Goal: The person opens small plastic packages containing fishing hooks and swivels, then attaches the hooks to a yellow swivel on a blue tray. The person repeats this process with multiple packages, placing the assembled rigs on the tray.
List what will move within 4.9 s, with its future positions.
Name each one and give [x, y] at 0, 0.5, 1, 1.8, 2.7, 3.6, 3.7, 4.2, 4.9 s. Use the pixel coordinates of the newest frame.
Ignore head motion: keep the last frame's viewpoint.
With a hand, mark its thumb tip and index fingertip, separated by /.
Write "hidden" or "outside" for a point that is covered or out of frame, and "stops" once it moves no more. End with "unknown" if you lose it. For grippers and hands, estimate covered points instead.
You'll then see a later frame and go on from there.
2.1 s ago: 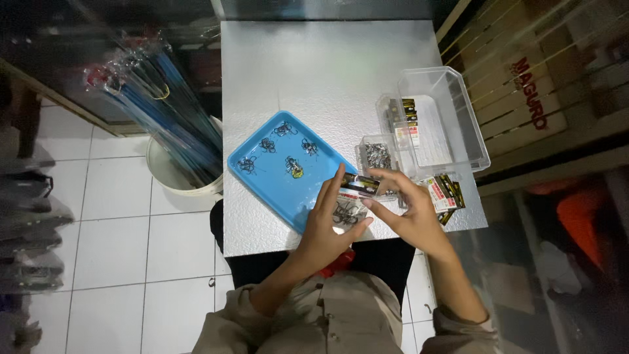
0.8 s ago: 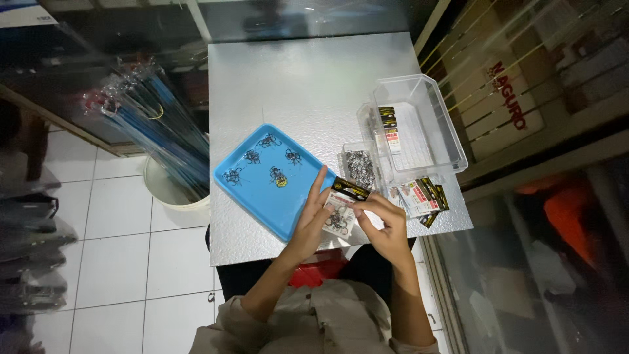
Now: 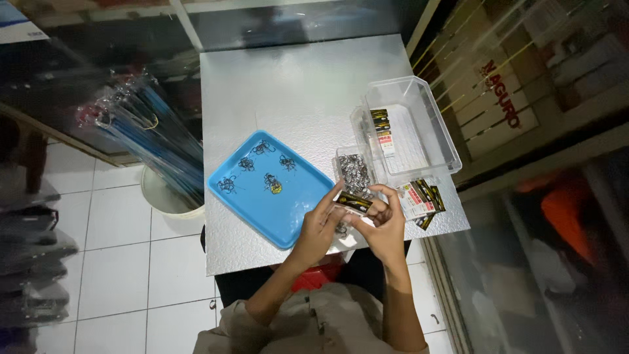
clear packet filled with fishing hooks: [348, 212] [347, 215] [347, 224] [402, 145] [392, 156] stops
empty hook packet with printed card: [414, 199] [414, 199] [414, 199] [414, 199] [414, 199] [413, 192] [404, 196] [310, 210] [281, 218]
left hand: [344, 209]/[343, 179] [338, 206]/[341, 198] [354, 211]/[361, 199] [301, 205]/[309, 197] [343, 208]/[347, 201] [351, 223]/[358, 215] [347, 222]/[352, 213] [304, 217]/[299, 212] [283, 227]/[282, 215]
right hand: [343, 219]/[369, 188] [346, 226]/[367, 192] [361, 221]/[356, 198] [407, 135]/[406, 133] [406, 137]/[405, 135] [415, 207]/[413, 199] [414, 212]/[414, 207] [327, 220]/[341, 211] [287, 223]/[292, 208]

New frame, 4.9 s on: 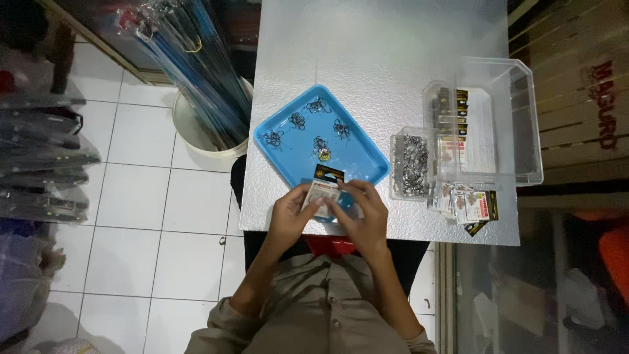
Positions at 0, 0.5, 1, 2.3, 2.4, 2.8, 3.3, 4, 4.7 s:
empty hook packet with printed card: [323, 191] [320, 196] [316, 195] [325, 190] [324, 190] [323, 194] [328, 203] [336, 202] [334, 178]
left hand: [322, 201]/[324, 187] [325, 199]/[330, 198] [318, 195]/[328, 200] [331, 195]/[333, 199] [327, 193]/[332, 193] [324, 191]/[329, 196] [325, 194]/[324, 183] [330, 190]/[337, 188] [317, 184]/[336, 172]
right hand: [329, 199]/[340, 185] [329, 199]/[330, 192] [326, 197]/[326, 189] [333, 193]/[335, 186] [334, 193]/[335, 187] [333, 196]/[333, 180] [338, 194]/[334, 192] [344, 185]/[344, 187] [334, 187]/[345, 178]

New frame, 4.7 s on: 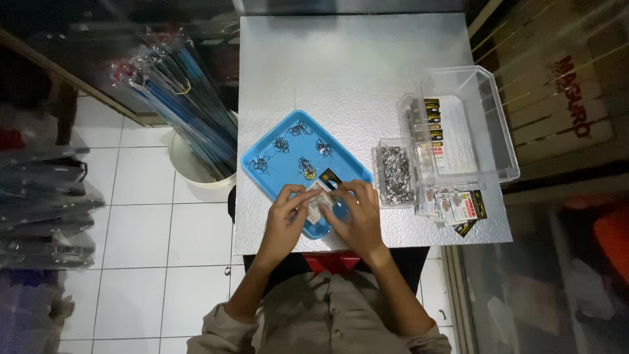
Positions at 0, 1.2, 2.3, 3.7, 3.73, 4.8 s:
empty hook packet with printed card: [319, 196] [319, 207] [300, 206] [308, 207] stops
left hand: [304, 203]/[321, 190] [308, 202]/[313, 183] [313, 221]/[312, 182] [326, 233]/[325, 189] stops
right hand: [320, 204]/[329, 195] [344, 205]/[346, 206] [340, 219]/[345, 206] [330, 217]/[328, 217] [330, 216]/[328, 216] [336, 223]/[329, 219]

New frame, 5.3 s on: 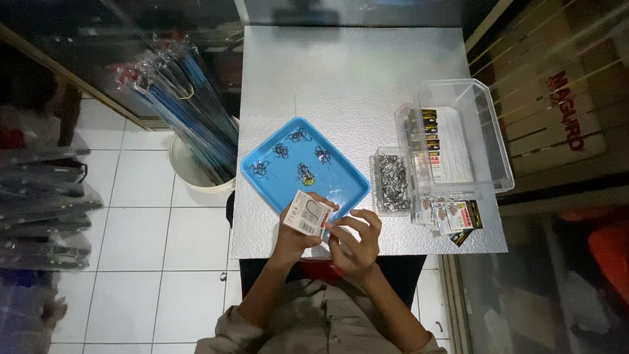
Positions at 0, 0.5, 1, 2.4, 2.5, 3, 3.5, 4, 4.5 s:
empty hook packet with printed card: [308, 214] [307, 213] [309, 214] [355, 224] [356, 225] [358, 231] [364, 235] [361, 252] [354, 289]
left hand: [326, 241]/[321, 198] [326, 245]/[320, 196] [330, 240]/[322, 199] [366, 243]/[363, 204] [367, 244]/[363, 202] [370, 250]/[366, 209] [371, 253]/[375, 216] [366, 273]/[371, 239] [354, 300]/[364, 281]
right hand: [335, 227]/[327, 225] [336, 226]/[322, 222] [336, 234]/[325, 226] [368, 228]/[370, 222] [371, 230]/[376, 217] [373, 231]/[388, 193] [378, 228]/[400, 193] [372, 256]/[386, 220] [363, 292]/[373, 260]

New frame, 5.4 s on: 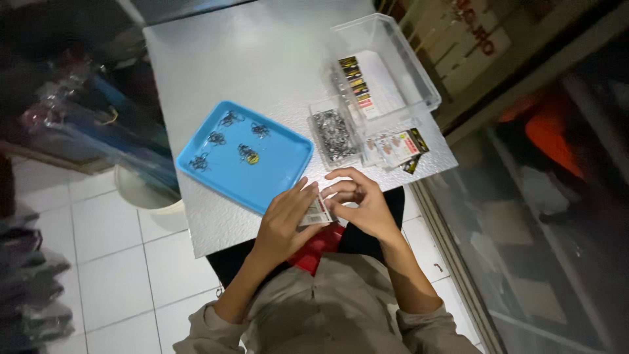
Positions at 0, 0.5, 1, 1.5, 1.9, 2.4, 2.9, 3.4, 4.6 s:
empty hook packet with printed card: [314, 210] [312, 214] [313, 209] [315, 210] [325, 208] [385, 189] [396, 179] [391, 178] [410, 186]
left hand: [327, 224]/[319, 190] [325, 228]/[316, 193] [322, 222]/[319, 193] [327, 221]/[321, 190] [334, 222]/[332, 185] [393, 208]/[386, 183] [405, 199]/[400, 171] [403, 199]/[399, 170] [427, 207]/[426, 176]
right hand: [327, 209]/[327, 178] [326, 209]/[322, 178] [323, 202]/[319, 173] [326, 204]/[324, 177] [336, 205]/[331, 172] [393, 181]/[400, 171] [411, 174]/[408, 171] [413, 190]/[396, 176] [428, 193]/[417, 191]

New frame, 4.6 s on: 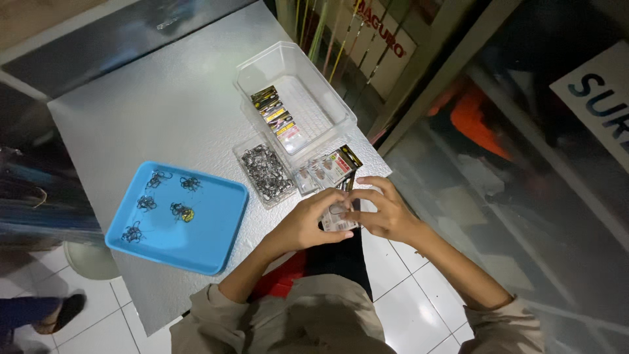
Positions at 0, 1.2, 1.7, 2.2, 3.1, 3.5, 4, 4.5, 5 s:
empty hook packet with printed card: [337, 217] [338, 222] [339, 216] [317, 213] [162, 226] [164, 229] [164, 224] [176, 218] [138, 218]
left hand: [352, 239]/[347, 207] [351, 238]/[343, 218] [351, 230]/[342, 211] [333, 225]/[325, 201] [179, 227]/[157, 206] [179, 231]/[160, 214] [178, 228]/[161, 212] [190, 222]/[173, 206] [157, 215]/[133, 210]
right hand: [357, 219]/[349, 217] [353, 219]/[353, 219] [351, 215]/[357, 216] [336, 211]/[331, 207] [236, 236]/[236, 236] [227, 217]/[223, 214] [220, 204]/[220, 202] [216, 209]/[216, 209] [205, 216]/[196, 215]

